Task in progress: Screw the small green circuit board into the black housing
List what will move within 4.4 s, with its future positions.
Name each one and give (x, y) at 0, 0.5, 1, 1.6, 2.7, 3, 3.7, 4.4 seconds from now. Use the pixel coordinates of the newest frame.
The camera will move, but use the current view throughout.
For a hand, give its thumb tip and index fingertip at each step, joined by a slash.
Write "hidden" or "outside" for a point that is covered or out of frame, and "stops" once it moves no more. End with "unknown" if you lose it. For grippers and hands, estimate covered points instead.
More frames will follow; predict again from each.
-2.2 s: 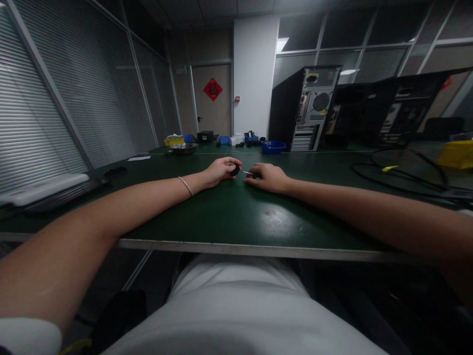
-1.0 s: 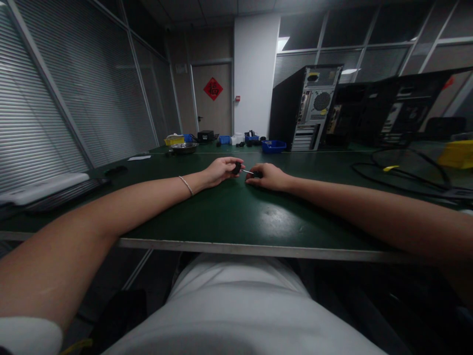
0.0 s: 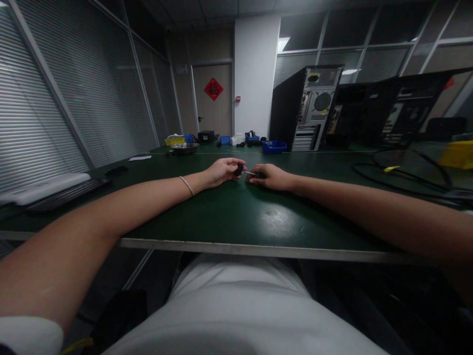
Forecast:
right hand: (251, 183)/(247, 180) (250, 182)/(246, 176) (252, 174)/(248, 166) (252, 175)/(248, 168) (250, 172)/(249, 166) (250, 171)/(253, 169) (253, 170)/(254, 173) (252, 171)/(253, 175)

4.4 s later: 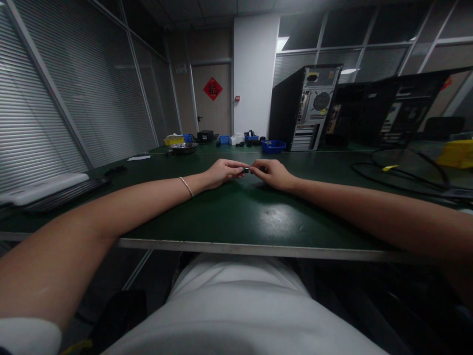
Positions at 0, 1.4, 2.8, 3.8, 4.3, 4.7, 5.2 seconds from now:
small black housing with green circuit board: (245, 171) (239, 165) (240, 172) (234, 176) (236, 173) stops
left hand: (245, 172)/(249, 167) (243, 167)/(240, 160) (245, 167)/(243, 170) (235, 184)/(239, 177) (233, 181)/(242, 168) stops
right hand: (252, 171)/(252, 175) (252, 170)/(254, 175) (254, 164)/(255, 171) (246, 185)/(244, 179) (248, 181)/(244, 181) (253, 180)/(250, 181) (251, 179)/(248, 177)

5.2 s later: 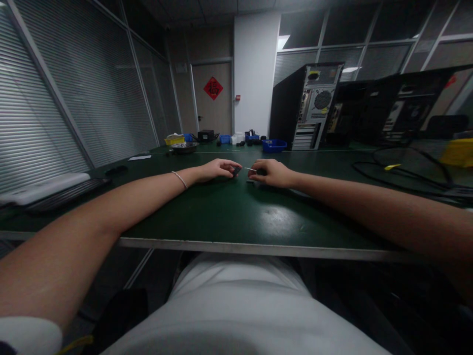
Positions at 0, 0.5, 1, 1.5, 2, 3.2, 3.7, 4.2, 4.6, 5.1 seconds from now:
small black housing with green circuit board: (236, 171) (236, 171) (237, 171) (237, 171) (237, 171) (245, 168) (245, 167) (246, 168) (244, 162) (240, 165)
small screwdriver with dark handle: (256, 171) (255, 174) (256, 174) (256, 173) (256, 171) (259, 165) (258, 164) (257, 167) (261, 162) (258, 165)
left hand: (233, 178)/(243, 167) (233, 178)/(244, 168) (234, 179)/(243, 168) (233, 179)/(243, 168) (233, 179)/(243, 168) (247, 179)/(253, 166) (248, 178)/(255, 166) (247, 172)/(253, 163) (245, 166)/(250, 158) (239, 166)/(246, 162)
right hand: (251, 179)/(249, 177) (252, 180)/(250, 181) (253, 182)/(249, 181) (251, 181)/(249, 181) (248, 181)/(252, 178) (248, 171)/(248, 165) (249, 170)/(248, 164) (247, 172)/(246, 167) (249, 167)/(249, 158) (252, 169)/(250, 165)

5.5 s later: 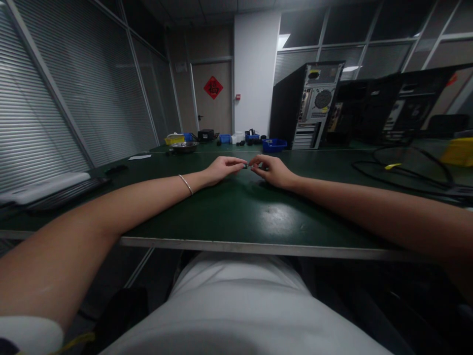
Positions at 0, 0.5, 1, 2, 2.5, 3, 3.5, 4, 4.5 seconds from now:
small black housing with green circuit board: (243, 166) (244, 167) (244, 169) (242, 166) (244, 162) (245, 167) (246, 167) (242, 167) (244, 177)
left hand: (245, 168)/(248, 164) (245, 170)/(248, 165) (245, 171)/(248, 166) (243, 167)/(241, 161) (245, 168)/(248, 161) (245, 170)/(250, 164) (245, 169)/(250, 166) (242, 166)/(248, 167) (246, 174)/(251, 177)

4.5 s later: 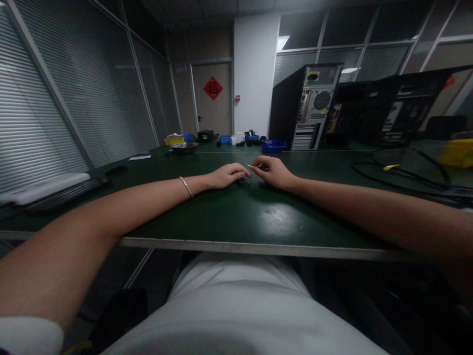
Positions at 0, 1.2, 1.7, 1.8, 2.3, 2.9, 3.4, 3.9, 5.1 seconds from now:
small black housing with green circuit board: (243, 177) (246, 171) (246, 170) (245, 170) (246, 166) (244, 163) (242, 164) (245, 174) (240, 167)
left hand: (246, 175)/(251, 178) (248, 182)/(249, 169) (248, 181)/(247, 167) (248, 181)/(246, 167) (249, 174)/(247, 166) (247, 168)/(248, 162) (244, 167)/(247, 161) (247, 177)/(249, 169) (244, 171)/(244, 165)

